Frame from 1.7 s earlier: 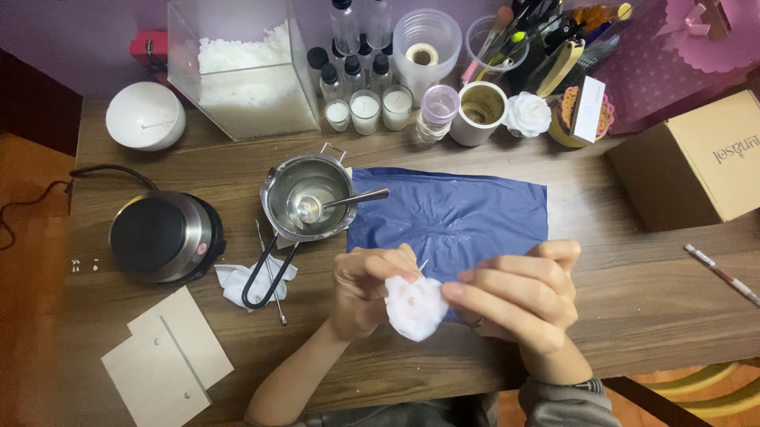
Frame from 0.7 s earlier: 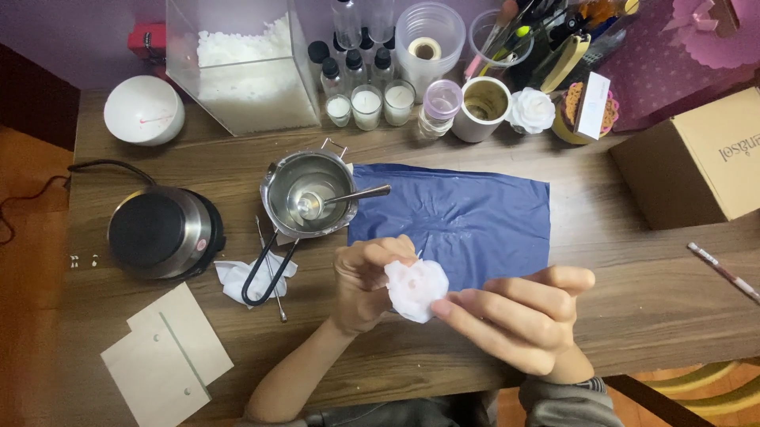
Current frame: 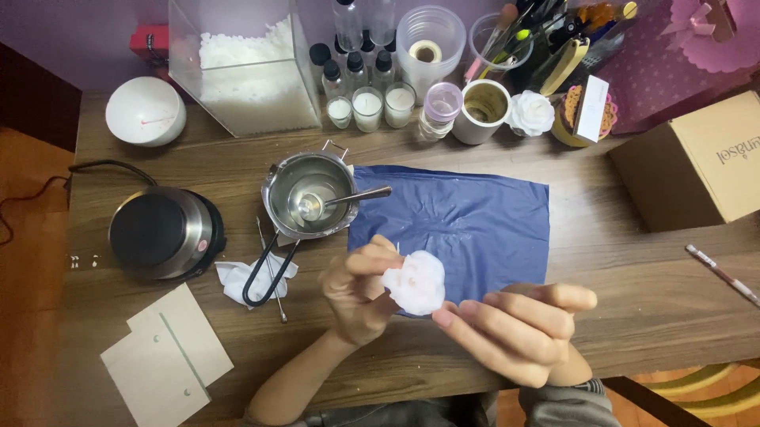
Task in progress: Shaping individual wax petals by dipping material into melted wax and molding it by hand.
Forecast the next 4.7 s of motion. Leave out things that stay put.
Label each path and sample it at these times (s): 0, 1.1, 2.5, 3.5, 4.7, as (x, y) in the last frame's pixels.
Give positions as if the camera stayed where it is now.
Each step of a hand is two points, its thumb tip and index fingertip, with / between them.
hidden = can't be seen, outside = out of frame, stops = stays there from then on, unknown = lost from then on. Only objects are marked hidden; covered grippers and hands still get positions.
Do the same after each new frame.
white wax rose with wick: (416, 283) (421, 272) (407, 265) (421, 271) (420, 286)
left hand: (407, 291)/(397, 276) (415, 285)/(400, 268) (404, 265)/(411, 242) (411, 276)/(424, 242) (418, 300)/(428, 261)
right hand: (463, 306)/(443, 311) (464, 305)/(443, 303) (421, 258)/(424, 253) (464, 287)/(440, 279) (451, 295)/(428, 298)

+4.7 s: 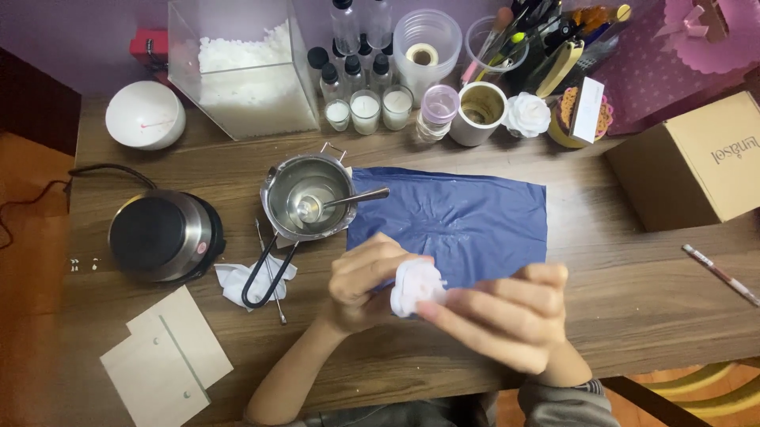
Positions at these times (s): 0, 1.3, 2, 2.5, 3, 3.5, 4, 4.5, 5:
white wax rose with wick: (417, 287) (416, 293) (423, 250) (415, 240) (411, 250) (408, 263) (407, 280) (406, 287) (414, 290)
left hand: (415, 302)/(425, 263) (399, 296)/(439, 265) (409, 252)/(416, 254) (420, 261)/(422, 251) (421, 263)/(411, 250) (414, 258)/(411, 239) (419, 273)/(419, 251) (419, 277)/(417, 260) (421, 271)/(426, 268)
right hand: (447, 296)/(424, 299) (464, 295)/(437, 305) (450, 258)/(441, 257) (439, 243)/(436, 241) (442, 263)/(436, 265) (432, 293)/(426, 274) (434, 292)/(419, 286) (414, 304)/(417, 270) (428, 281)/(427, 273)

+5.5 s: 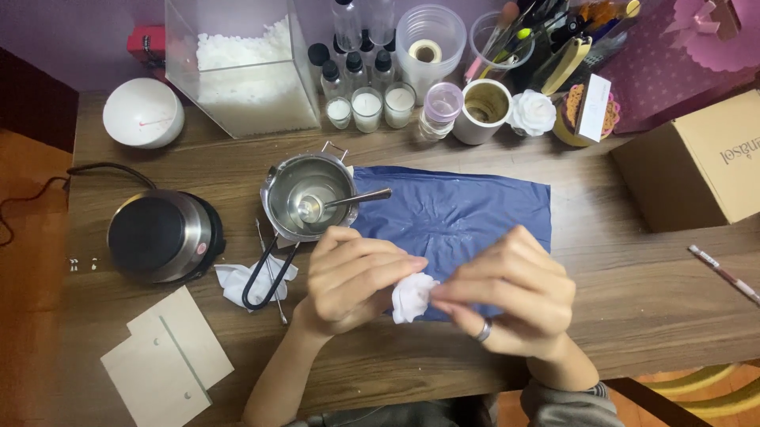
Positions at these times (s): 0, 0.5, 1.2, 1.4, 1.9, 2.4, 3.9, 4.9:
white wax rose with wick: (413, 297) (412, 298) (415, 283) (416, 283) (418, 288) (396, 272) (427, 264) (406, 231)
left hand: (405, 280)/(419, 262) (382, 288)/(407, 271) (405, 260)/(414, 257) (404, 261)/(416, 258) (406, 276)/(424, 259) (412, 274)/(407, 253) (415, 258)/(411, 248) (421, 254)/(412, 250)
right hand: (437, 300)/(436, 291) (438, 307)/(434, 292) (437, 294)/(436, 287) (439, 292)/(435, 285) (438, 312)/(437, 286) (434, 279)/(431, 266) (406, 315)/(430, 224) (407, 264)/(413, 246)

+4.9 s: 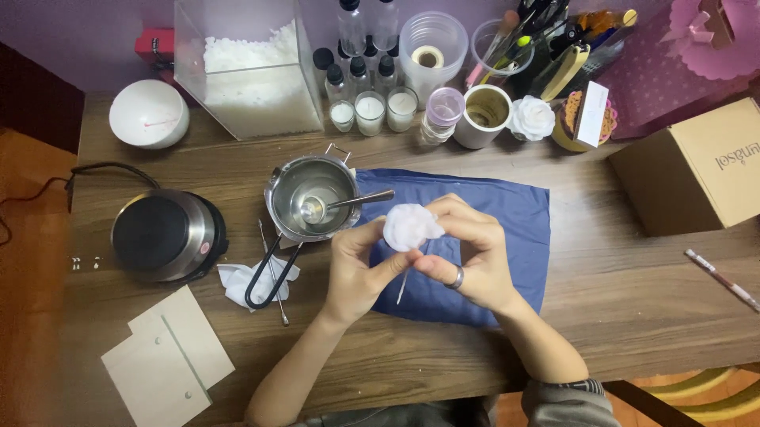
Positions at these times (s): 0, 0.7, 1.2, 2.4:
white wax rose with wick: (411, 228) (422, 246) (415, 244) (402, 254)
left hand: (425, 251)/(416, 247) (424, 258)/(419, 263) (415, 257)/(415, 260) (416, 272)/(400, 269)
right hand: (412, 260)/(417, 243) (431, 255)/(432, 251) (431, 252)/(431, 253) (412, 267)/(414, 257)

